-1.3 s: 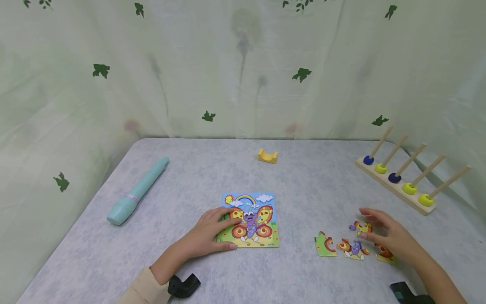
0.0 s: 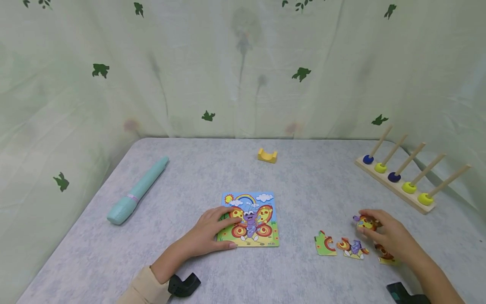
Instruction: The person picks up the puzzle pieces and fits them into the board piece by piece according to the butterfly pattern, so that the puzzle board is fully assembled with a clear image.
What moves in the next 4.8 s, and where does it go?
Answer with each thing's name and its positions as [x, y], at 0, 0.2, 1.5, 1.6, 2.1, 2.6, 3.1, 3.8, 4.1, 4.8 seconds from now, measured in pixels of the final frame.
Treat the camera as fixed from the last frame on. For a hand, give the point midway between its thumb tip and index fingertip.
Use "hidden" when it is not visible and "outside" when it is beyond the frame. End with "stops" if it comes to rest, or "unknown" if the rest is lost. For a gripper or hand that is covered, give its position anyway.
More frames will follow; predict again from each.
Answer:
yellow upper-wing puzzle piece: [368, 223] [361, 216] [266, 215] stops
right hand: [349, 220] [345, 214] [252, 215] [251, 216] [248, 217] [253, 216] [255, 217] [256, 213] [269, 205] [310, 230]

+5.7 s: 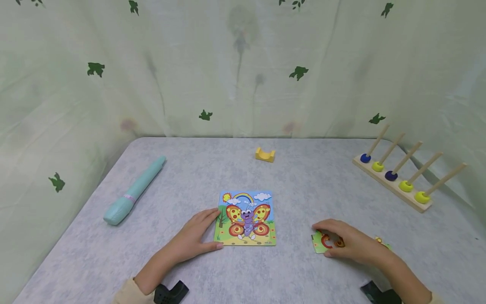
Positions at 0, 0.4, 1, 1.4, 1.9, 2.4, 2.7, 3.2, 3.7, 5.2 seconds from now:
green corner puzzle piece with red arc: [322, 242] [319, 240] [265, 227] [235, 229] [229, 231] [228, 232] stops
right hand: [309, 240] [305, 238] [252, 226] [226, 228] [221, 228] [223, 227] [222, 227] [222, 229] [222, 229] [334, 221]

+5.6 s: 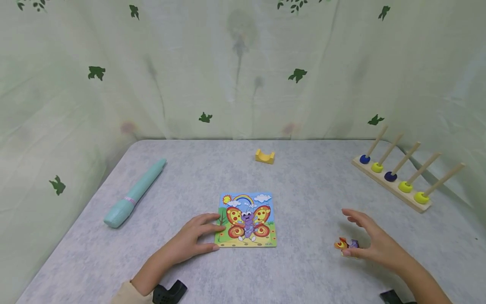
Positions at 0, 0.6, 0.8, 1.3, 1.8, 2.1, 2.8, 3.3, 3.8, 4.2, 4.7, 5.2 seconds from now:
purple butterfly body puzzle piece: [349, 246] [349, 247] [349, 244] [347, 241] [324, 230] [283, 224] [247, 231] stops
right hand: [334, 229] [334, 241] [334, 241] [332, 240] [307, 230] [269, 225] [233, 233] [232, 234] [236, 232] [260, 218] [336, 217] [371, 234]

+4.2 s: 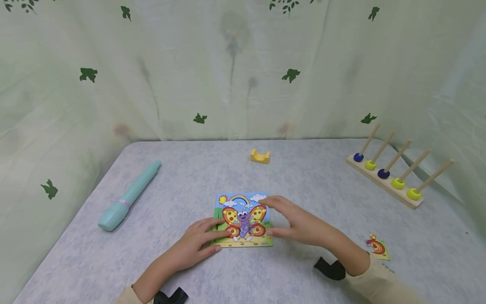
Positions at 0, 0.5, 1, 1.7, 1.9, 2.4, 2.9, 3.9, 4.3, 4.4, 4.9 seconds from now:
red lower-wing corner puzzle piece: [378, 247] [378, 247] [378, 247] [377, 249] [376, 249] [377, 250] [375, 250] [270, 228] [261, 231] stops
right hand: [255, 217] [330, 215] [365, 231] [365, 246] [363, 246] [362, 246] [359, 248] [259, 228] [247, 233] stops

